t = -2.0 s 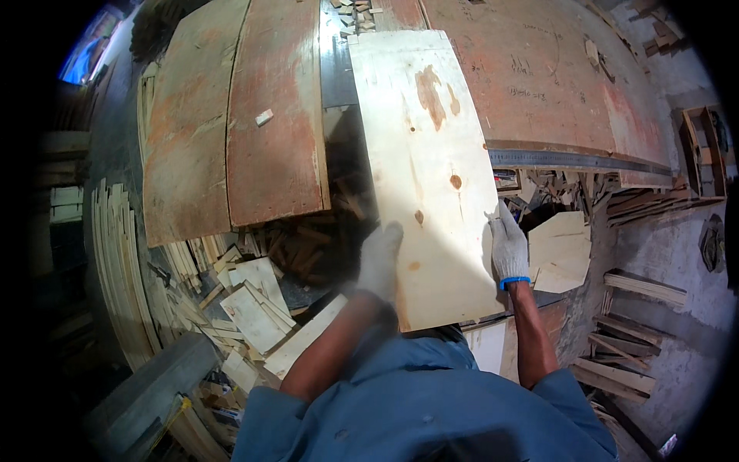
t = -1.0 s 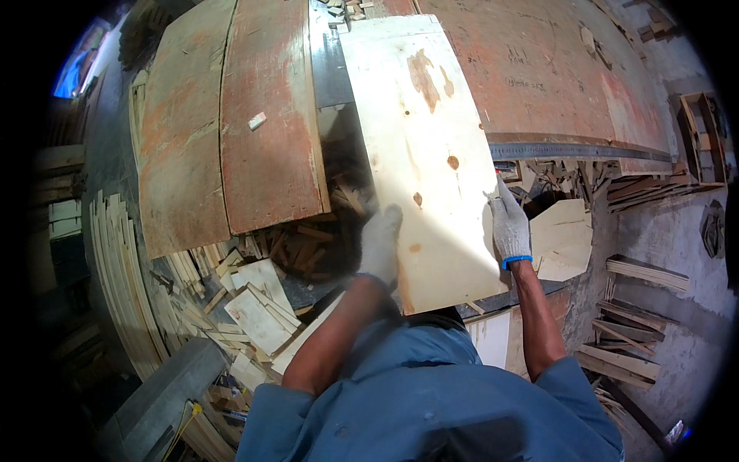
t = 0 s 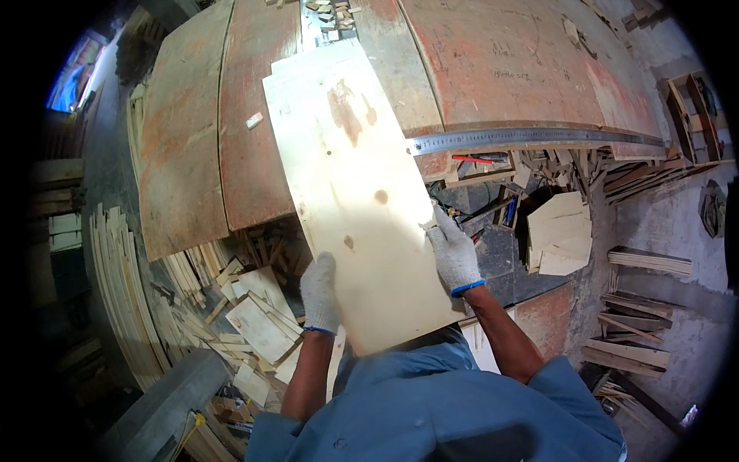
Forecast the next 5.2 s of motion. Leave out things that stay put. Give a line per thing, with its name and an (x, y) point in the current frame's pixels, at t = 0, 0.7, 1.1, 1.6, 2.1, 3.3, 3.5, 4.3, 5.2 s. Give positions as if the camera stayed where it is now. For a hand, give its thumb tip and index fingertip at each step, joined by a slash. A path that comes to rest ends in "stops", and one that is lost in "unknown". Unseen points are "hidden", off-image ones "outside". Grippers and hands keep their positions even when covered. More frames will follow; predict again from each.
pale plywood board with brown patch and knots: (356, 194) (337, 196) (338, 195) (333, 190) (332, 184) (323, 174) (323, 173) (328, 175) (456, 169)
left hand: (326, 257)/(335, 257) (306, 260)/(317, 265) (297, 258)/(309, 261) (288, 257)/(297, 252) (286, 246)/(298, 244) (276, 233)/(286, 228) (276, 229)/(287, 224) (284, 223)/(299, 222) (496, 254)/(495, 242)
right hand: (432, 231)/(436, 211) (413, 243)/(417, 220) (416, 239)/(419, 217) (411, 231)/(411, 210) (411, 223)/(407, 201) (399, 210)/(394, 192) (396, 208)/(392, 191) (394, 204)/(392, 191) (513, 288)/(505, 266)

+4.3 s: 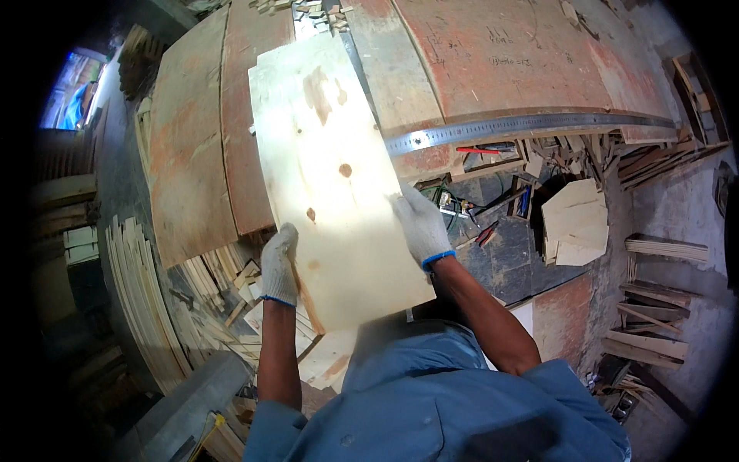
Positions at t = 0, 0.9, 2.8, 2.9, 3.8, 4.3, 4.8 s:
pale plywood board with brown patch and knots: (328, 176) (452, 154) (452, 99) (452, 99) (452, 96) (453, 92) (418, 112)
left hand: (288, 225)/(303, 223) (502, 246)/(502, 233) (331, 97)/(334, 101) (331, 97)/(334, 101) (328, 91)/(333, 99) (326, 92)/(330, 100) (282, 234)/(294, 201)
right hand: (395, 200)/(394, 187) (521, 281)/(513, 258) (547, 67)/(539, 69) (546, 67)/(539, 69) (549, 69)/(542, 72) (549, 59)/(536, 59) (547, 49)/(528, 48)

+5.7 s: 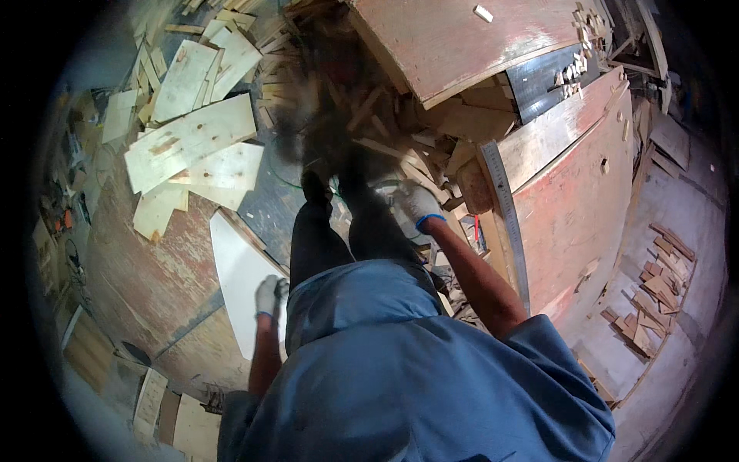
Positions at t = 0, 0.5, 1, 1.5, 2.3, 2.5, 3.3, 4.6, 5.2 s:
left hand: (271, 277)/(279, 279) (310, 303)/(315, 302) (323, 324)/(325, 322) (332, 334)/(330, 330) (353, 343)/(361, 342) (347, 343)/(356, 339) (359, 322)/(367, 314) (323, 237)/(328, 230) (345, 234)/(349, 226)
right hand: (393, 194)/(402, 190) (419, 176)/(436, 161) (430, 196)/(432, 188) (325, 253)/(335, 240) (322, 255)/(325, 237) (320, 258)/(324, 244) (285, 271)/(274, 256) (238, 257)/(234, 252) (240, 258)/(236, 255)

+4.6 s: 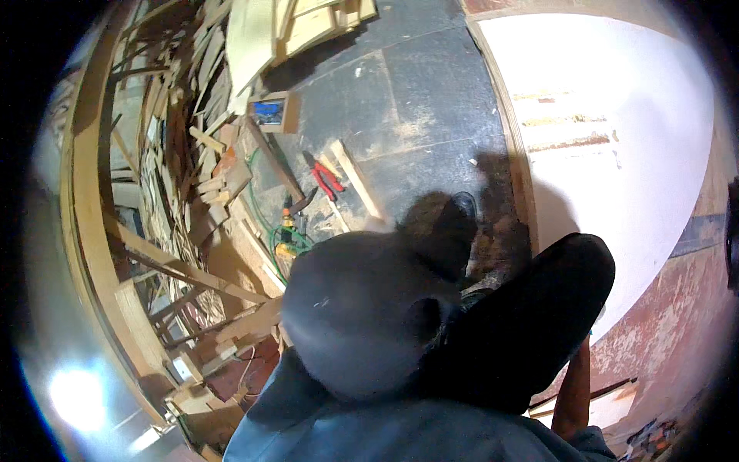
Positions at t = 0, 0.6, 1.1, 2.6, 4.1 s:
claw hammer with wooden handle: (278, 165) (278, 165) (274, 156) (531, 5) (527, 29)
left hand: (401, 227)/(392, 225) (357, 217)/(351, 220) (300, 182)/(304, 182) (487, 17)/(485, 6) (472, 40)/(472, 34)
right hand: (584, 289)/(583, 293) (586, 275)/(589, 278) (592, 297)/(595, 298) (522, 318)/(524, 320) (405, 317)/(413, 318)

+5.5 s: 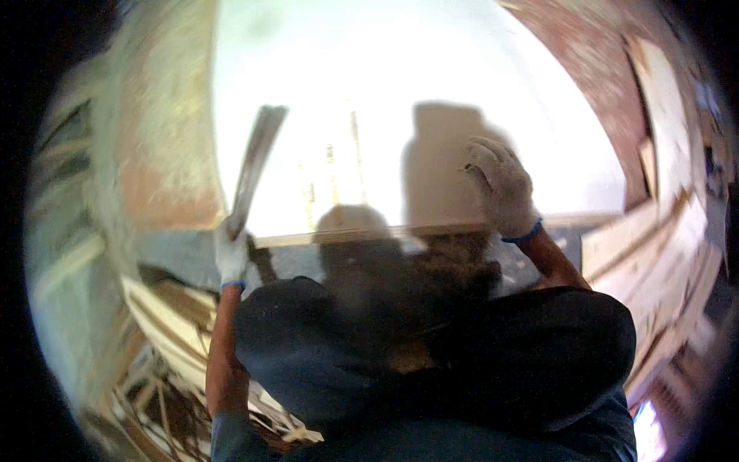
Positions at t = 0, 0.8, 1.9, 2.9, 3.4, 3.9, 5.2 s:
claw hammer with wooden handle: (251, 185) (284, 190) (272, 222) (294, 256) (519, 105) (627, 138) (559, 127)
layered yellowish plywood panel: (167, 335) (167, 335) (211, 378) (147, 327) (244, 186) (343, 157) (341, 241)
left hand: (242, 231)/(235, 217) (249, 229)/(248, 221) (247, 406)/(252, 399) (182, 404)/(194, 405) (153, 288)/(160, 289) (211, 301)/(198, 274) (246, 321)/(228, 296)
right hand: (470, 170)/(473, 150) (360, 188)/(336, 156) (286, 143)/(286, 166) (365, 257)/(383, 237) (545, 266)/(551, 262) (571, 246)/(569, 251) (560, 239)/(565, 233)

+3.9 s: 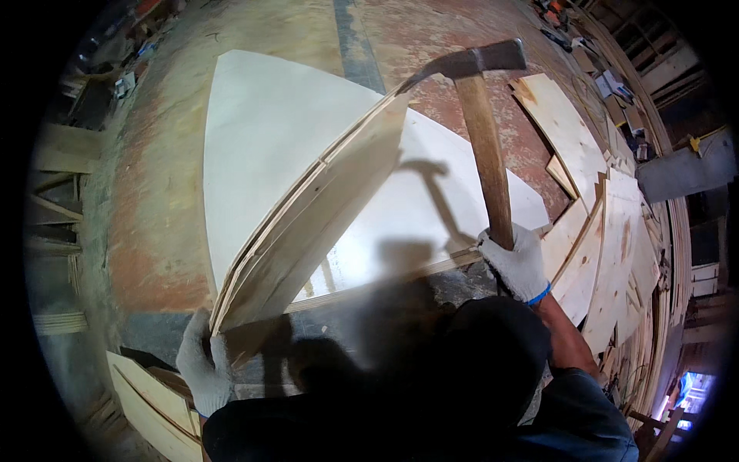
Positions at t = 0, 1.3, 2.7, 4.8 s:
claw hammer with wooden handle: (486, 150) (447, 171) (484, 144) (475, 182)
layered yellowish plywood panel: (309, 219) (310, 245) (341, 181) (366, 186)
left hand: (211, 336)/(201, 315) (243, 344)/(231, 312) (289, 203)/(273, 183) (356, 255)/(327, 205)
right hand: (480, 239)/(484, 247) (477, 245)/(484, 243) (475, 226)/(474, 231) (471, 251)/(470, 256)

